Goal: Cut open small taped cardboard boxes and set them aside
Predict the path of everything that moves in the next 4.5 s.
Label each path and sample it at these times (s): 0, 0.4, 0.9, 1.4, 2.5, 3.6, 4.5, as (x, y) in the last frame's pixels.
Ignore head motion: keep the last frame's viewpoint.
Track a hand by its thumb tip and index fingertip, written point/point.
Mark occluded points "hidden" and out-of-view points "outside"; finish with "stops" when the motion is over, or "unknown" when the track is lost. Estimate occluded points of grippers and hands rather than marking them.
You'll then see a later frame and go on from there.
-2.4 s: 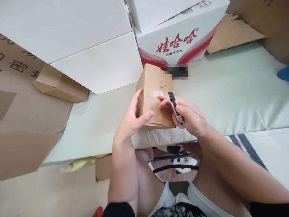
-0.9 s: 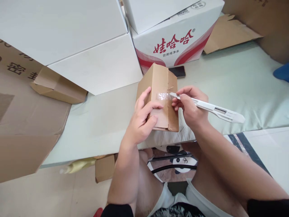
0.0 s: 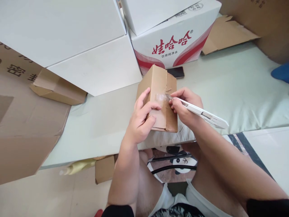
small brown taped cardboard box: (157, 98) (157, 98) (157, 98) (155, 98) (154, 99) (155, 105) (154, 111)
white utility knife: (199, 112) (198, 112) (202, 115) (215, 100) (177, 99) (180, 105) hidden
left hand: (157, 113)/(161, 110) (156, 113)/(160, 110) (155, 112)/(159, 111) (151, 112)/(155, 109) (148, 112)/(153, 108) (129, 103)/(129, 104) (139, 116)/(131, 98)
right hand: (171, 100)/(171, 98) (170, 101)/(170, 101) (170, 104)/(170, 105) (187, 101)/(185, 97) (179, 103)/(177, 97) (176, 93)/(178, 93) (174, 105)/(168, 107)

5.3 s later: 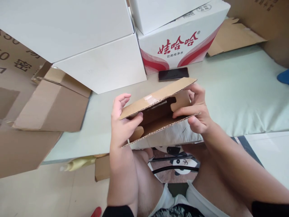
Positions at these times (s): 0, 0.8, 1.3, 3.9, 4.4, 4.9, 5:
small brown taped cardboard box: (158, 113) (156, 115) (161, 115) (164, 102) (165, 98) (152, 90) (148, 83)
left hand: (140, 113)/(131, 97) (138, 112)/(129, 99) (149, 117)/(135, 98) unknown
right hand: (183, 117)/(174, 117) (183, 133)/(167, 121) (180, 129)/(173, 119) (201, 84)/(202, 84) (195, 88)/(197, 78) (192, 92)/(191, 85) (184, 98)/(180, 97)

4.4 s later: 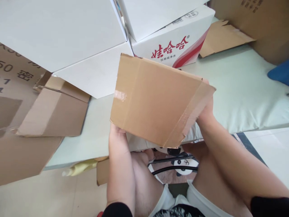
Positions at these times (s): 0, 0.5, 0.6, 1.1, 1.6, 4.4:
small brown taped cardboard box: (159, 101) (146, 93) (142, 87) (134, 86) (135, 87) (143, 101)
right hand: (186, 90)/(187, 80) (183, 93)/(181, 87) (176, 100)/(172, 99) (171, 119)/(165, 111) (165, 121)/(159, 106) (178, 93)/(175, 94)

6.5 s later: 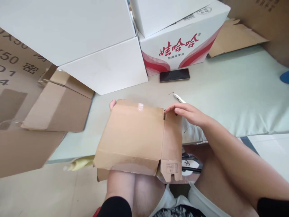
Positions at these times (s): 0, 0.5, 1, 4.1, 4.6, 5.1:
small brown taped cardboard box: (140, 139) (146, 127) (164, 97) (237, 41) stops
small brown taped cardboard box: (59, 107) (59, 107) (59, 107) outside outside (142, 118)
right hand: (171, 110)/(166, 113) (169, 109)/(170, 94) (189, 92)/(197, 84) (15, 181)/(5, 174) outside (147, 125)/(163, 132)

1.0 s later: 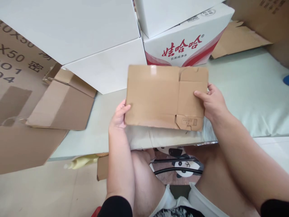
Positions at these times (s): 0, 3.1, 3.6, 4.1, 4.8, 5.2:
small brown taped cardboard box: (166, 98) (241, 43) stops
small brown taped cardboard box: (62, 105) (5, 153) outside (145, 118) (169, 98) (168, 99)
left hand: (130, 104)/(132, 100) (90, 116)/(88, 121) unknown
right hand: (192, 92)/(200, 85) (19, 177)/(9, 169) outside (152, 124)/(167, 131) (173, 128)/(176, 129) (178, 133)/(183, 135)

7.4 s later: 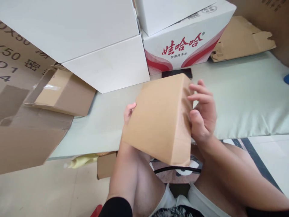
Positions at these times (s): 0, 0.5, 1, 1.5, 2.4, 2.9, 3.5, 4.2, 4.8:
white utility knife: hidden hidden hidden hidden (188, 94) (232, 74) (209, 117) (205, 119) (203, 120)
small brown taped cardboard box: (159, 119) (171, 107) (171, 103) (171, 105) (171, 106) (173, 106) (172, 107) stops
left hand: (134, 102)/(144, 105) (151, 98)/(154, 99) unknown
right hand: (192, 112)/(183, 102) (189, 94)/(194, 87) (181, 101)/(179, 93) (180, 104)/(170, 104) (189, 101)/(188, 101) (211, 84)/(217, 74) (180, 101)/(177, 97) (178, 104)/(171, 99) (177, 106)/(173, 100)

